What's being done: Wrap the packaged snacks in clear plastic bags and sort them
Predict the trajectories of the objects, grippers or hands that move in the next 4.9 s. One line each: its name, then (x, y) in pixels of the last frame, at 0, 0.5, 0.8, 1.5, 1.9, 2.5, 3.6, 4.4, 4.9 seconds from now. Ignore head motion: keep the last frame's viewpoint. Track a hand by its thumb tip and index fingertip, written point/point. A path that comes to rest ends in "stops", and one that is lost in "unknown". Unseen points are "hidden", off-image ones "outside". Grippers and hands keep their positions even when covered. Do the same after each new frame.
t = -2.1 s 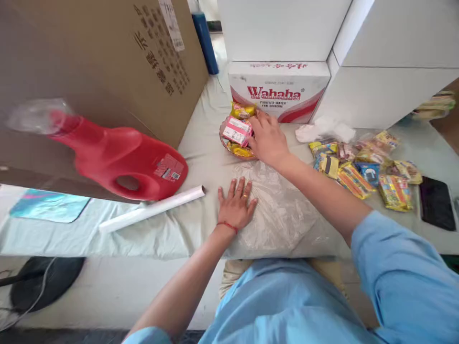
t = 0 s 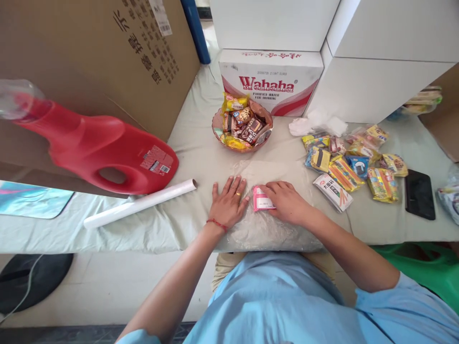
clear plastic wrap sheet: (271, 212) (268, 203) (268, 196) (266, 188) (265, 184) (267, 186) (270, 199) (282, 197) (280, 199)
left hand: (247, 197)/(246, 181) (232, 236)/(244, 222) (230, 224)/(233, 226) (216, 195)/(217, 188) (268, 207)/(276, 198) (268, 207)/(275, 198) (234, 186)/(232, 187) (283, 213)/(282, 201) (276, 218)/(283, 202)
right hand: (268, 208)/(259, 187) (300, 248)/(292, 242) (304, 227)/(300, 229) (287, 192)/(279, 189) (279, 176)/(274, 173) (266, 169)/(265, 168) (272, 207)/(262, 207) (286, 213)/(274, 210) (297, 197)/(299, 198)

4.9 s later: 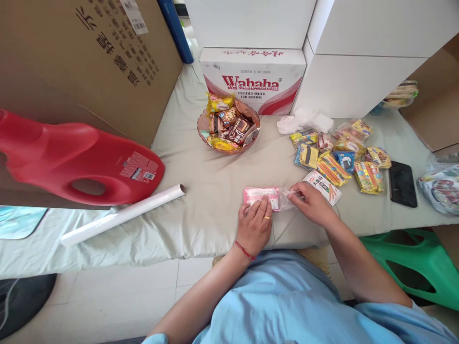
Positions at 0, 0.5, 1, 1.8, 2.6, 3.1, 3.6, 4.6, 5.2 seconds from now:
pink wafer pack: (261, 199) (251, 198) (255, 197) (275, 211) (352, 195) (354, 196) (354, 196) (357, 197) (382, 198)
clear plastic wrap sheet: (271, 199) (251, 198) (255, 197) (275, 211) (352, 195) (354, 196) (354, 196) (357, 197) (382, 198)
translucent pink bowl: (229, 127) (229, 127) (229, 127) (229, 127) (229, 127) (248, 137) (255, 131) (297, 190) (283, 219)
heap of assorted brown, red and yellow snacks: (228, 123) (228, 123) (228, 123) (228, 123) (228, 123) (249, 129) (255, 129) (255, 145) (255, 145)
left hand: (268, 218)/(274, 202) (263, 227)/(274, 214) (242, 231)/(253, 232) (281, 215)/(276, 208) (233, 167)/(228, 157) (261, 157)/(259, 159) (233, 126)/(232, 130) (278, 220)/(274, 222) (244, 233)/(249, 231)
right hand: (288, 195)/(289, 196) (254, 193)/(252, 193) (246, 214)/(249, 197) (283, 213)/(279, 196) (362, 191)/(362, 190) (373, 206)/(372, 201) (373, 206)/(363, 202) (359, 196)/(357, 189) (385, 200)/(385, 189)

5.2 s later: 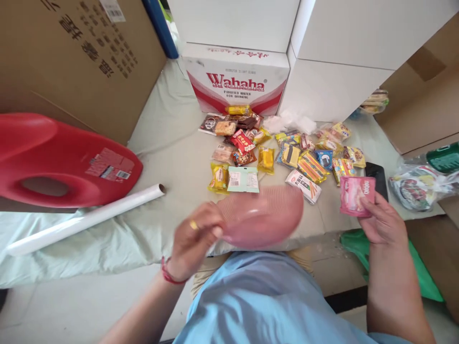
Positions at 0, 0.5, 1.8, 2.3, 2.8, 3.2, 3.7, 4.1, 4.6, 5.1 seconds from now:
pink wafer pack: (357, 196) (269, 216) (269, 220) (271, 230) (271, 239) (271, 239) (271, 239) (271, 239) (271, 239) (255, 219)
clear plastic wrap sheet: (357, 196) (270, 216) (272, 220) (274, 229) (274, 237) stops
translucent pink bowl: (258, 217) (283, 225) (277, 230) (275, 235) (272, 236) (274, 236) (274, 237) (274, 237) (275, 231) (273, 231)
white biscuit stick pack: (303, 185) (303, 185) (305, 184) (268, 206) (263, 208) (274, 212) stops
yellow snack pack with dark stripe: (290, 154) (290, 154) (290, 154) (290, 154) (290, 154) (290, 154) (276, 154) (287, 153) (288, 248) (288, 240)
left hand: (221, 233)/(226, 230) (265, 266)/(271, 263) (259, 230)/(261, 225) (262, 231)/(267, 220) (262, 229)/(267, 214) (262, 228)/(267, 216) (263, 227)/(267, 215) (263, 227)/(268, 215) (265, 222)/(269, 213) (277, 242)/(286, 234)
right hand: (359, 197)/(360, 187) (269, 212)/(255, 202) (308, 183)/(309, 182) (273, 206)/(261, 198) (266, 211)/(259, 208) (311, 155)/(308, 159) (281, 154)/(283, 151) (290, 155)/(298, 151) (293, 241)/(288, 245) (307, 208)/(299, 209)

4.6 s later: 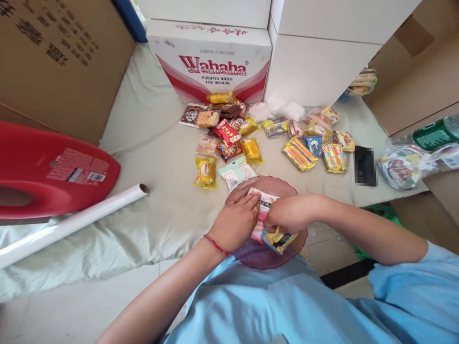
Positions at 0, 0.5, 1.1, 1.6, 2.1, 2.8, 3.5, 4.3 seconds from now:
pink wafer pack: (257, 230) (245, 212) (269, 190) stops
translucent pink bowl: (267, 223) (264, 222) (267, 222) (267, 222) (281, 186) (280, 170) stops
yellow snack pack with dark stripe: (279, 238) (295, 172) stops
blue cookie packet: (313, 145) (313, 145) (311, 147) (318, 145) (256, 174) (257, 156) stops
left hand: (256, 214)/(261, 205) (268, 233)/(277, 224) (242, 245)/(260, 234) (232, 206)/(232, 191) (244, 182)/(242, 169) (266, 174)/(271, 169) (264, 174)/(268, 169) (269, 175)/(270, 174)
right hand: (285, 230)/(280, 235) (295, 197)/(288, 199) (312, 145)/(319, 152) (319, 141)/(327, 140) (261, 169)/(264, 167) (276, 126)/(270, 123) (279, 120)/(275, 120) (293, 124)/(302, 129)

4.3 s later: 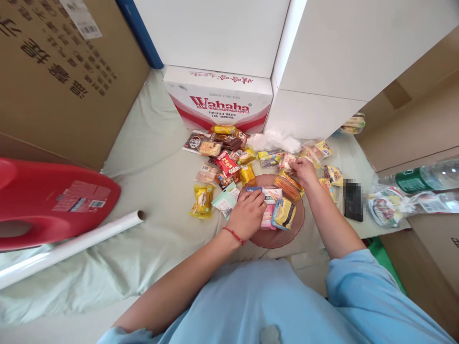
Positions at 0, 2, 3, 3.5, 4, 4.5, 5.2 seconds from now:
small red and cream snack packet: (288, 162) (276, 183) stops
pale pink wrapped snack: (313, 151) hidden (289, 193) hidden hidden hidden hidden
pale yellow cookie packet: (333, 175) (333, 175) (333, 175) (327, 178) (321, 180) (319, 193) (296, 190)
left hand: (264, 208)/(265, 206) (273, 203)/(273, 202) (286, 217)/(295, 203) (281, 219)/(291, 208) (284, 219)/(293, 205) (285, 220)/(292, 202) (296, 210)/(305, 195)

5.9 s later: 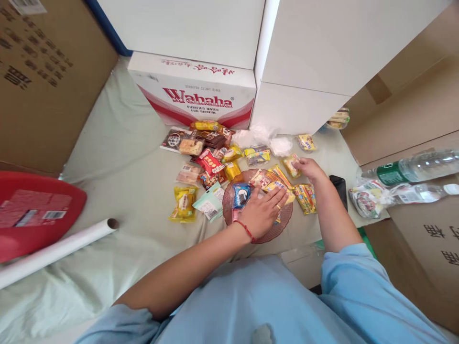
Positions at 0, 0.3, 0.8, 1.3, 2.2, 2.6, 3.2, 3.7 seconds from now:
yellow wrapped cake: (292, 166) (320, 172) (245, 189) (255, 179) (251, 187) stops
multicolored yellow candy pack: (306, 198) (306, 198) (306, 198) (306, 198) (284, 211) (241, 218) (263, 230) (263, 230)
orange striped snack pack: (280, 176) (280, 176) (280, 176) (280, 176) (280, 176) (280, 176) (280, 176) (290, 176)
left hand: (279, 209)/(290, 197) (286, 213)/(291, 187) (233, 189)/(239, 180) (253, 199)/(261, 189) (250, 192)/(253, 167) (227, 199)/(231, 176) (253, 219)/(261, 206) (252, 223)/(262, 207)
right hand: (292, 163)/(293, 167) (321, 170)/(321, 164) (243, 182)/(234, 183) (331, 187)/(330, 190) (290, 209)/(283, 193) (246, 215)/(236, 201) (293, 172)/(294, 172) (292, 174)/(290, 172)

